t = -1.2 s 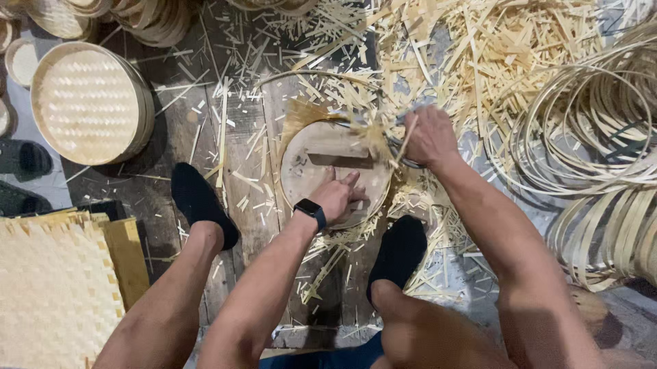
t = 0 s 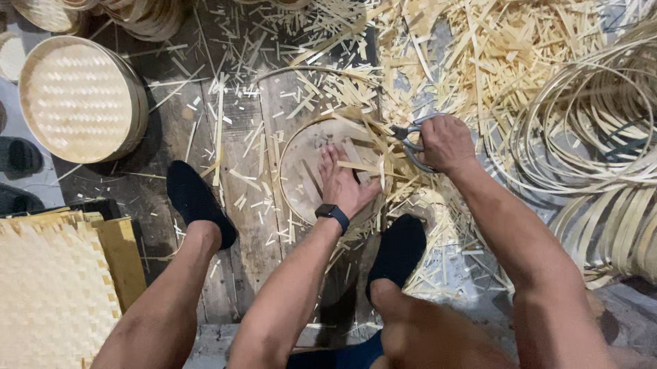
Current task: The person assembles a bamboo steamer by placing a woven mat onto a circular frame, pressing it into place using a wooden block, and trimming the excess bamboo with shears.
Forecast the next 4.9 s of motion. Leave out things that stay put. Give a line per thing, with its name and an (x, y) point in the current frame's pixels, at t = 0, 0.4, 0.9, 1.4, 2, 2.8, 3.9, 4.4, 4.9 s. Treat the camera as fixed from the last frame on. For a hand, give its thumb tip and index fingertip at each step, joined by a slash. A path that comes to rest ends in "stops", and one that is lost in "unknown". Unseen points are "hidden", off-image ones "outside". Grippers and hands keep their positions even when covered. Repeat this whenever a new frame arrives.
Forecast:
metal shears: (404, 134) (409, 133) (407, 127) (394, 116) (460, 103) stops
left hand: (380, 179)/(335, 144) (373, 195)/(349, 149) (356, 210)/(354, 158) (360, 207)/(351, 161) (364, 187)/(349, 156) (344, 125)/(337, 124) (285, 165)/(282, 165) (306, 198)/(309, 198) (319, 203)/(318, 203)
right hand: (418, 141)/(431, 131) (415, 143)/(433, 132) (425, 133)/(431, 126) (415, 128)/(426, 122) (382, 200)/(393, 189) (380, 167)/(386, 166) (391, 179)/(392, 177) (387, 180)/(386, 186) (393, 177)/(398, 177)

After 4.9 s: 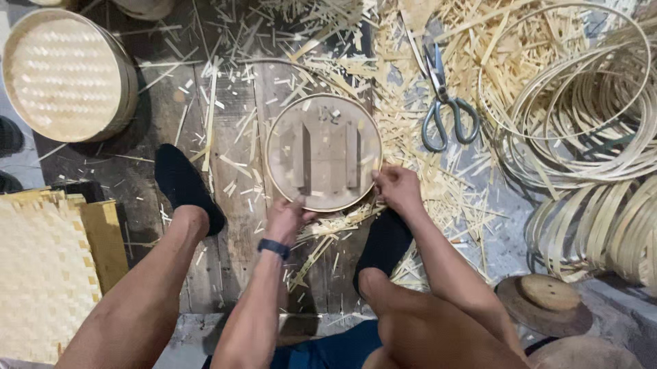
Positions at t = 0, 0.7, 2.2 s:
round wooden block with two handles: (324, 153) (361, 138) (373, 166)
round woven bamboo steamer tray: (324, 154) (349, 120) (312, 130)
left hand: (302, 193)/(302, 193) (308, 144)/(312, 124) (362, 182)/(361, 159)
right hand: (375, 168)/(381, 168) (356, 157)/(355, 144) (379, 188)/(371, 197)

